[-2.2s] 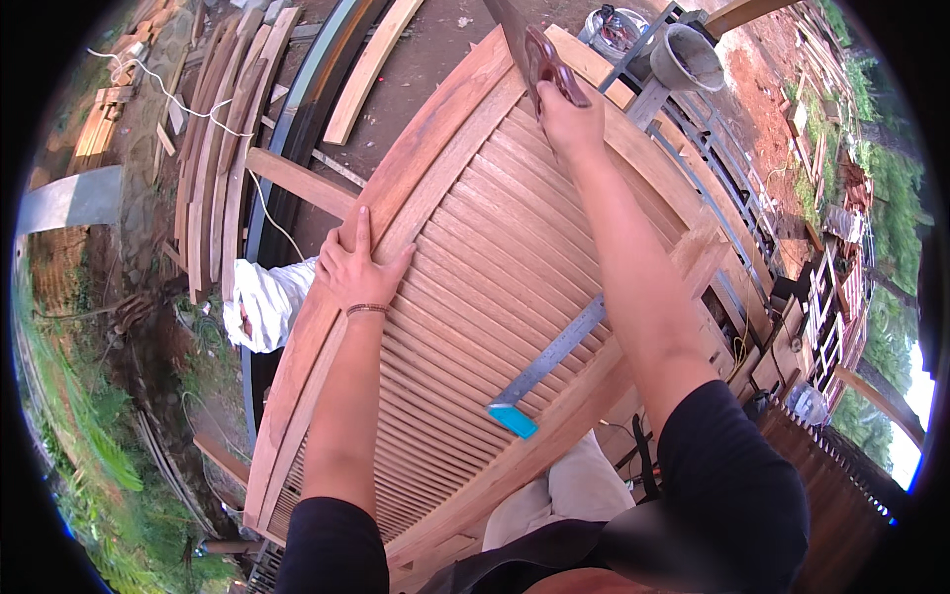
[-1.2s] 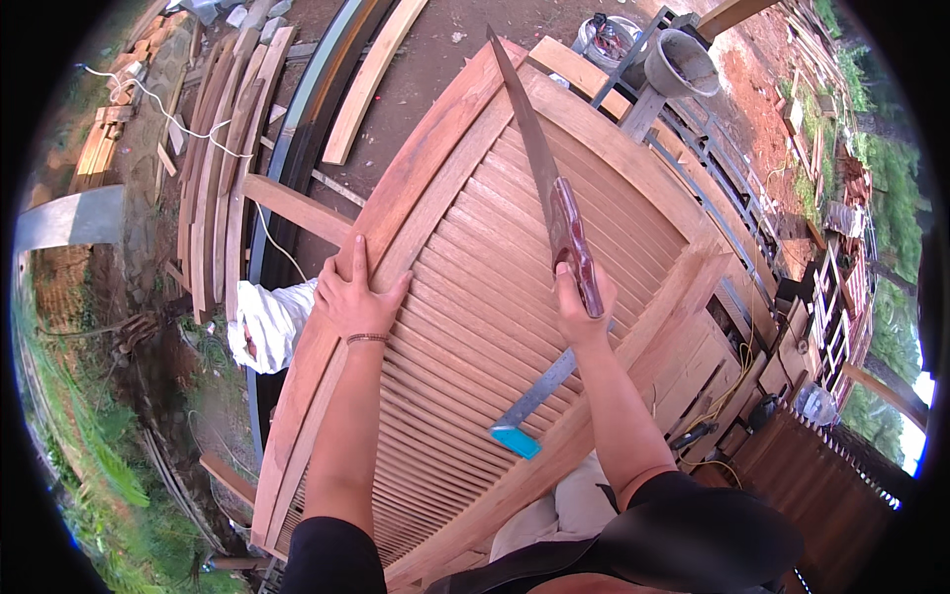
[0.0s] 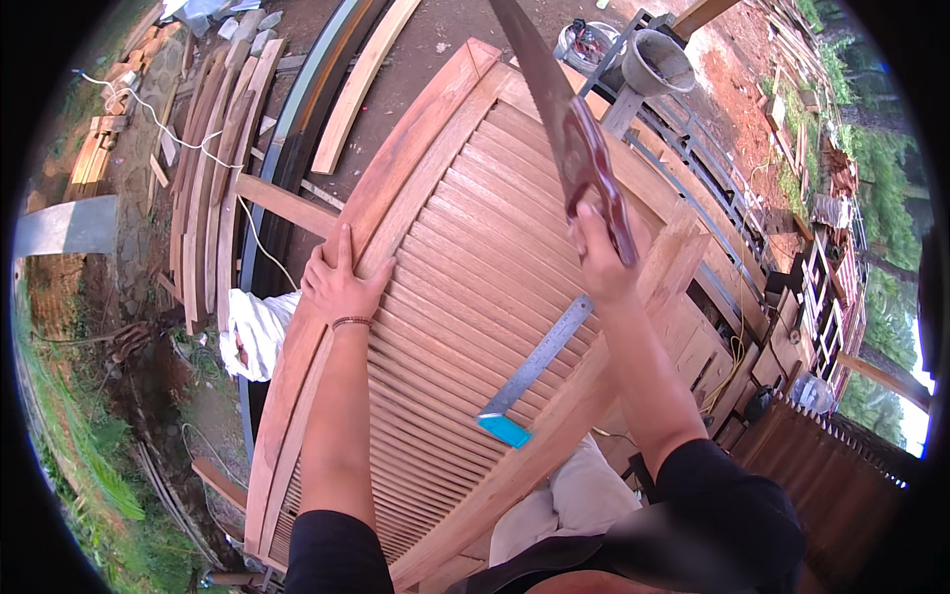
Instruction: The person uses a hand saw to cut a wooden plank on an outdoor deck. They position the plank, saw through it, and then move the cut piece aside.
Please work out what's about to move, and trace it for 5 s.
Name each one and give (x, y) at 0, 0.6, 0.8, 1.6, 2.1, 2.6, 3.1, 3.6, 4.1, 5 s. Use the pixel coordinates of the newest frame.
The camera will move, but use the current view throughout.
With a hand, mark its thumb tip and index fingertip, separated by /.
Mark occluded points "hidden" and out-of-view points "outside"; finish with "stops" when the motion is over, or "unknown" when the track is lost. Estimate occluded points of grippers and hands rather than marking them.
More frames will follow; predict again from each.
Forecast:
hand saw with reddish-brown handle: (561, 119) (567, 277) (564, 278) (564, 296) stops
small triangular wood offcut: (484, 53) (484, 53) (484, 53) (475, 58) (477, 59) (626, 115) (708, 351) hidden hidden hidden
left hand: (390, 262)/(346, 224) (389, 266)/(345, 222) (392, 263)/(348, 230) (642, 321)/(616, 299) (647, 319)/(620, 299) (643, 319)/(616, 296) (628, 311)/(605, 288) (688, 448)/(668, 447) (680, 388)/(671, 386) (651, 413)/(645, 409)
right hand: (580, 207)/(581, 212) (581, 394)/(580, 377) (586, 408)/(580, 387) (472, 44)/(481, 54) (466, 28)/(471, 44) (629, 93)/(626, 112) (707, 341)/(711, 346) (687, 397)/(687, 394) (599, 365)/(587, 356) (611, 474)/(601, 474)

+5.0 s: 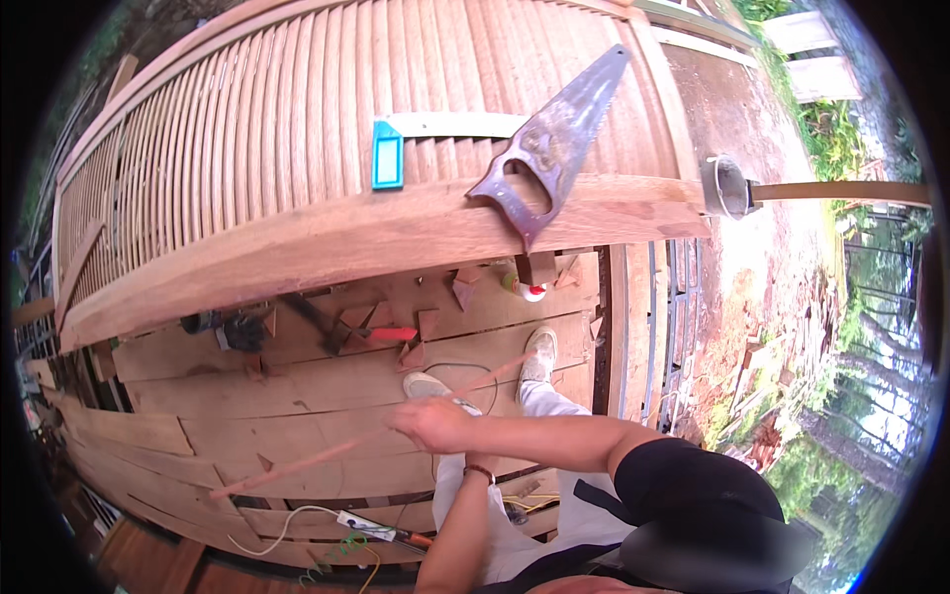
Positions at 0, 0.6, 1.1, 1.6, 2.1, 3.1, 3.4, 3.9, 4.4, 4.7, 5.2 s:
flat reddish wooden plank: (371, 435) (678, 176) (658, 91) (642, 114) (639, 117) (646, 120) (658, 123) (651, 103) (638, 108) stops
left hand: (491, 422)/(486, 416) (576, 238)/(571, 209) (646, 243)/(638, 197) (652, 199)/(633, 192) (638, 200)/(620, 199) (656, 205)/(646, 205) (658, 205)/(649, 204) (660, 205)/(652, 204) (657, 214)/(650, 210) stops
right hand: (404, 426)/(392, 416) (660, 194)/(688, 180) (658, 121)/(678, 113) (666, 253)/(662, 256) (662, 248)/(658, 252) (664, 250)/(661, 249) (667, 242)/(664, 243) (666, 244)/(668, 246) (628, 98)/(650, 77) stops

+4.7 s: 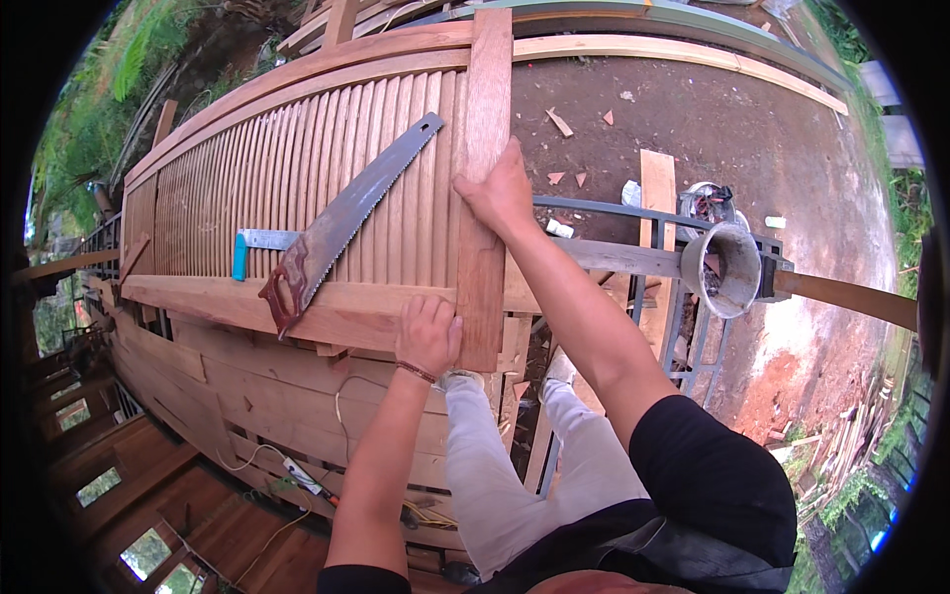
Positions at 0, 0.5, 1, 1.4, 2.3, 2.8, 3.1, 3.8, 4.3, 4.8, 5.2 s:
flat reddish wooden plank: (484, 186) (485, 184) (485, 190) (489, 199) (494, 208) (516, 198) (522, 204) (517, 216) (481, 230) (489, 205) (505, 201)
left hand: (460, 320)/(452, 314) (458, 321)/(450, 316) (461, 321)/(452, 315) (457, 314)/(453, 312) (446, 312)/(449, 307) (466, 320)/(467, 318) (468, 319)/(471, 317) (461, 319)/(465, 316) (457, 318)/(449, 312) (432, 295)/(432, 289) (258, 253)/(243, 240)
right hand: (460, 178)/(517, 138) (459, 179)/(512, 140) (463, 177)/(509, 144) (466, 172)/(511, 143) (464, 171)/(512, 145) (482, 166)/(530, 139) (485, 165)/(531, 139) (479, 167)/(528, 141) (458, 169)/(516, 136) (463, 171)/(518, 141) (473, 173)/(517, 144)

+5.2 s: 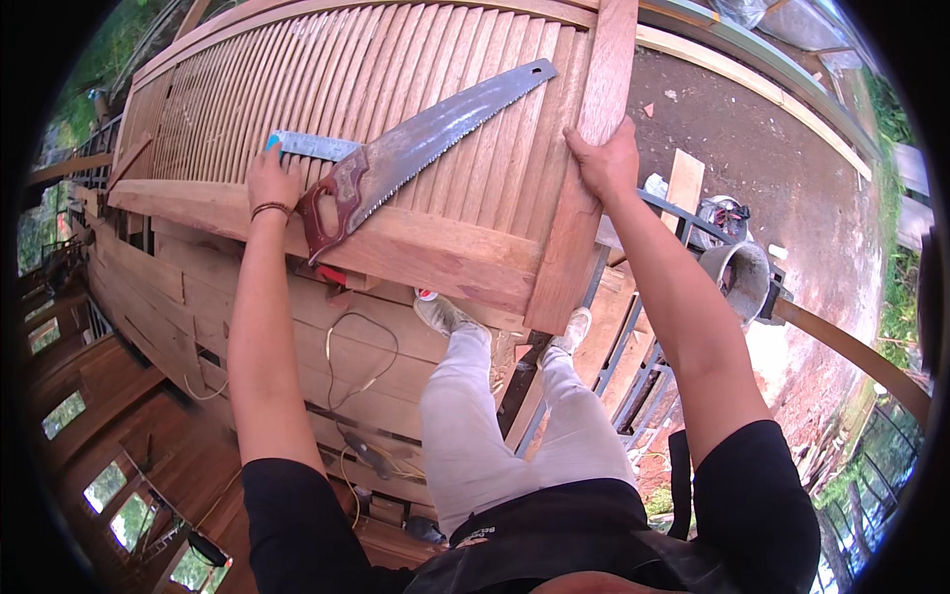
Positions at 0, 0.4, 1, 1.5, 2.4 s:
metal try square with turquoise handle: (315, 146) (311, 150) (391, 131) (520, 167) (553, 173)
flat reddish wooden plank: (588, 166) (597, 148) (574, 168) (551, 178) (590, 178)
left hand: (287, 164)/(271, 147) (259, 162)/(245, 157) (414, 237)/(383, 205) (494, 240)/(492, 201) (528, 237)/(519, 229)
right hand: (566, 131)/(611, 116) (576, 138)/(620, 121) (565, 121)/(606, 117) (574, 116)/(604, 114) (597, 115)/(620, 113)

